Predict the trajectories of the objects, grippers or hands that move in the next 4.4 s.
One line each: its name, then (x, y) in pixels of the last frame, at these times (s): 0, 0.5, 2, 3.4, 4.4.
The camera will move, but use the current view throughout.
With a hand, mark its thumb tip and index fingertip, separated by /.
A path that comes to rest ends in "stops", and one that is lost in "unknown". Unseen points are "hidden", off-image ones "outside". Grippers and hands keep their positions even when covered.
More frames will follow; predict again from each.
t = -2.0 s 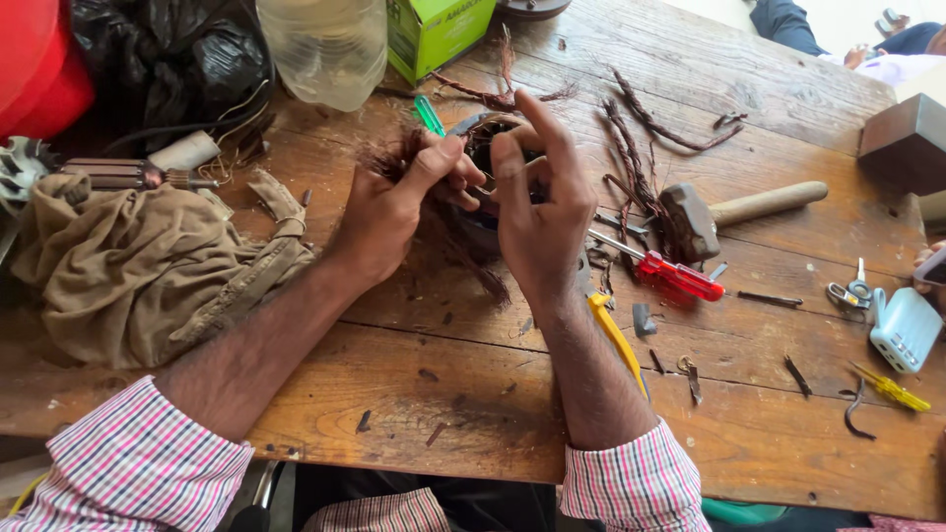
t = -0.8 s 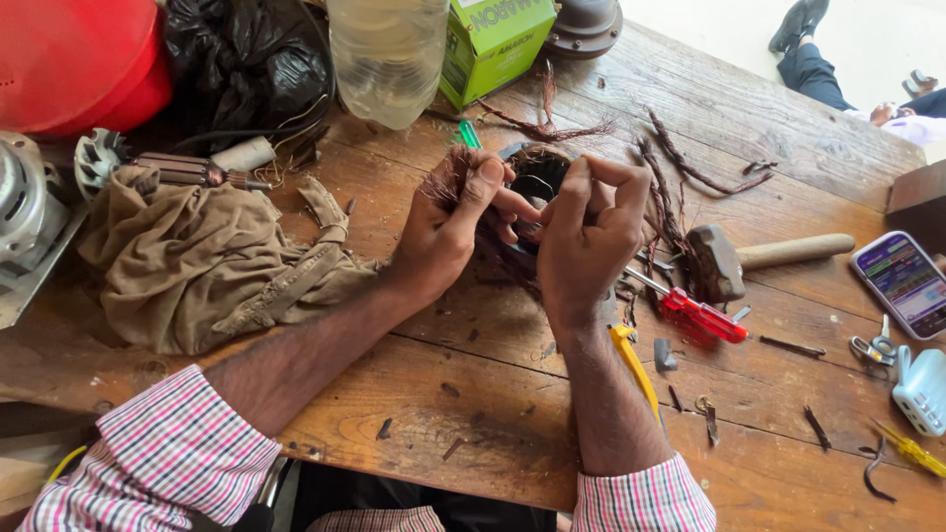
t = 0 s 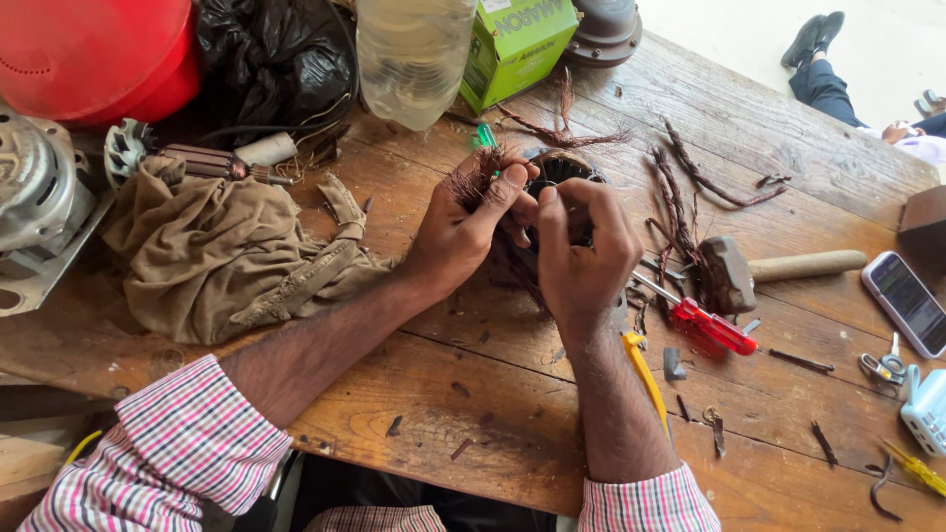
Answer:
bundle of copper wire strands: (492, 219) (499, 210) (449, 192) (390, 197) (380, 212)
left hand: (515, 176)/(528, 176) (519, 166)/(525, 175) (469, 110)/(482, 127) (417, 146)/(427, 150) (397, 149)/(407, 145)
right hand: (553, 187)/(558, 189) (569, 168)/(579, 188) (543, 108)/(543, 90) (470, 118)/(477, 123) (419, 146)/(460, 110)

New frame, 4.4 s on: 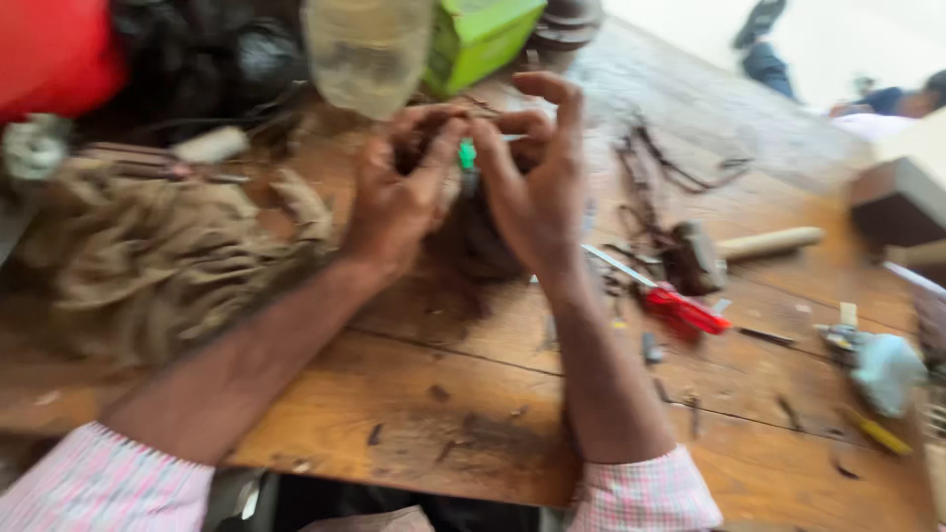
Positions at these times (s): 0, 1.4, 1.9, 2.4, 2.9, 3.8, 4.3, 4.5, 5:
bundle of copper wire strands: (435, 199) (403, 200) (399, 195) (398, 206) (411, 213) (394, 211) stops
left hand: (456, 128)/(464, 124) (439, 129)/(442, 127) (432, 126)/(437, 120) (439, 138)/(444, 134) (445, 142)/(459, 147) (409, 127)/(424, 134) (409, 130)/(416, 138) (409, 133)/(420, 143) (414, 148)/(412, 143)
right hand: (481, 124)/(525, 83) (510, 118)/(499, 143) (513, 107)/(534, 95) (483, 124)/(494, 106) (480, 127)/(488, 111) (473, 142)/(494, 95) (443, 145)/(453, 134) (454, 143)/(459, 129) (442, 148)/(451, 123)

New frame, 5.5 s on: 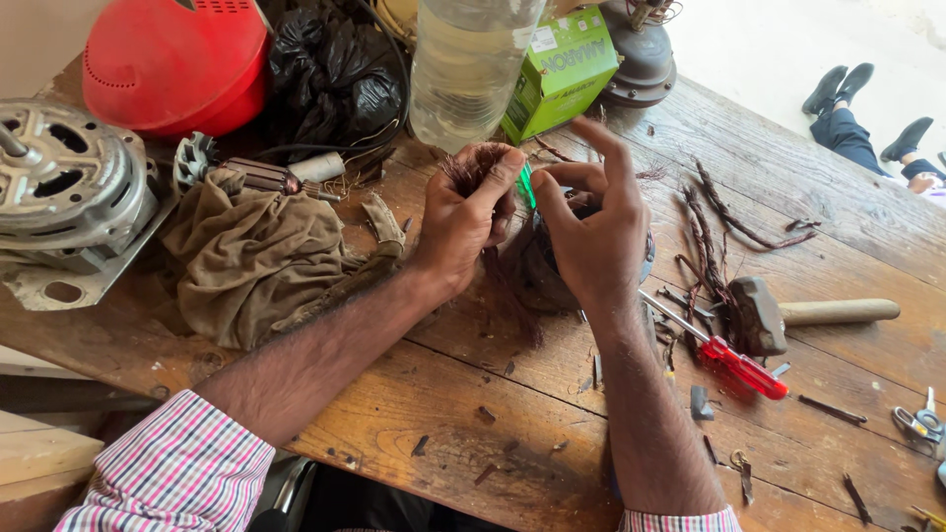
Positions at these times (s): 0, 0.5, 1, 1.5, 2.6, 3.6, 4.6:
bundle of copper wire strands: (486, 229) (487, 230) (486, 229) (485, 228) (486, 230) (484, 234) (456, 209)
left hand: (514, 157)/(517, 167) (509, 156)/(508, 188) (511, 159)/(512, 184) (507, 156)/(508, 189) (504, 178)/(510, 175) (505, 184)/(520, 183) (480, 175)/(476, 154)
right hand: (542, 179)/(574, 134) (528, 193)/(537, 183) (526, 185)/(537, 169) (540, 181)/(545, 176) (534, 189)/(561, 142) (532, 192)/(551, 158) (471, 285)/(508, 172)

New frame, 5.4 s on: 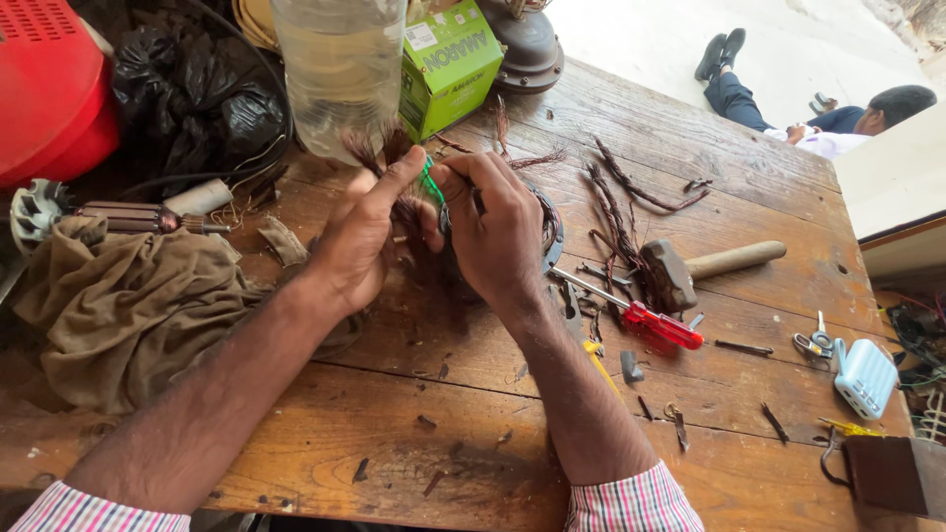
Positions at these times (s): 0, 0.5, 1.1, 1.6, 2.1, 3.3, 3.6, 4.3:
bundle of copper wire strands: (404, 210) (365, 196) (372, 204) (370, 202) (385, 210) (406, 215) (406, 212) (397, 214)
left hand: (412, 158)/(418, 186) (405, 148)/(396, 180) (417, 160)/(406, 198) (410, 154)/(397, 167) (405, 170)/(406, 160) (405, 167)/(418, 187) (408, 167)/(408, 184) (383, 156)/(401, 182)
right hand: (435, 169)/(446, 167) (413, 192)/(416, 157) (480, 149)/(475, 168) (480, 151)/(493, 115) (437, 165)/(443, 169) (437, 174)/(438, 174) (438, 179)/(444, 180) (445, 174)/(431, 160)

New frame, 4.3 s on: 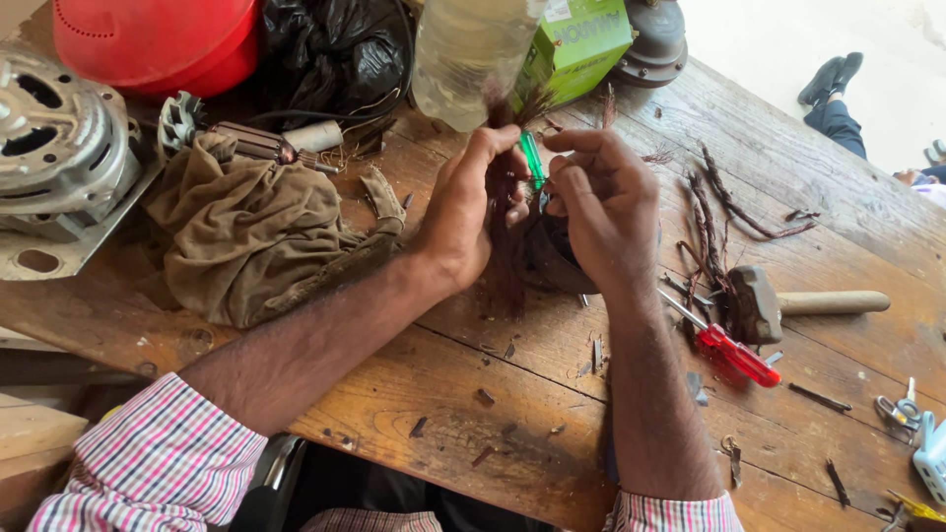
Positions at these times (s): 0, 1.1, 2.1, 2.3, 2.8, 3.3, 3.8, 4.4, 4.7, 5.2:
left hand: (503, 133)/(513, 162) (519, 136)/(526, 151) (520, 135)/(533, 142) (521, 137)/(523, 138) (523, 142)/(521, 146) (524, 148)/(520, 160) (520, 137)/(521, 154) (538, 149)/(543, 150) (541, 155)/(544, 164) (528, 138)/(536, 141)
right hand: (561, 162)/(550, 146) (566, 163)/(569, 160) (577, 169)/(591, 140) (567, 165)/(571, 128) (560, 160)/(562, 165) (542, 160)/(571, 110) (540, 160)/(561, 159) (565, 155)/(558, 155) (610, 141)/(596, 147) (552, 147)/(605, 106)

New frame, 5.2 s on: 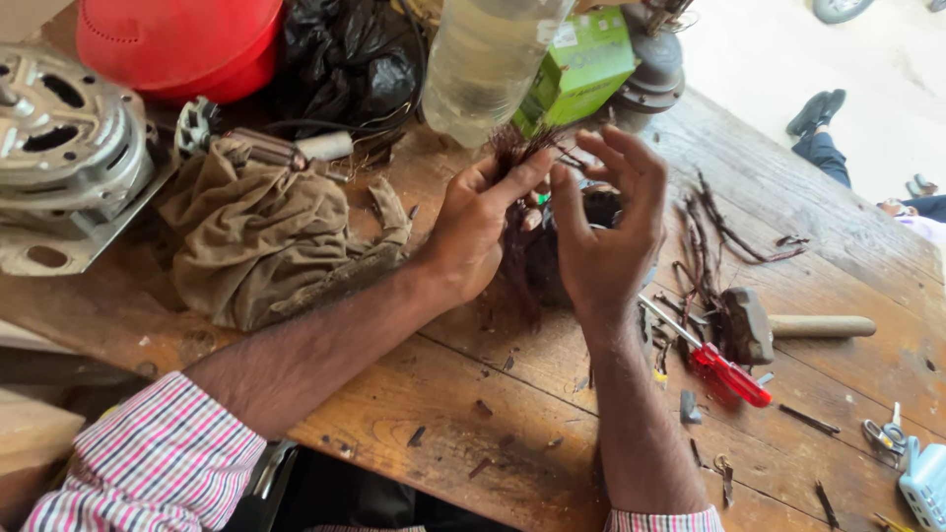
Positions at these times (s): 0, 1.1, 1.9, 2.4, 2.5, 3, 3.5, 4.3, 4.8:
bundle of copper wire strands: (514, 219) (522, 237) (522, 240) (509, 226) (504, 224) (508, 229) (526, 229) (479, 187) (440, 127)
left hand: (537, 159)/(543, 161) (546, 171)/(552, 173) (548, 180)/(557, 180) (512, 154)/(519, 161) (510, 158)/(521, 163) (526, 173)/(524, 172) (543, 178)/(551, 192) (524, 161)/(518, 155) (480, 108)/(479, 99)
right hand: (559, 168)/(612, 132) (573, 178)/(599, 159) (579, 189)/(599, 164) (587, 186)/(584, 182) (580, 189)/(580, 185) (539, 185)/(562, 144) (588, 170)/(602, 155) (523, 181)/(537, 152) (527, 184)/(533, 184)

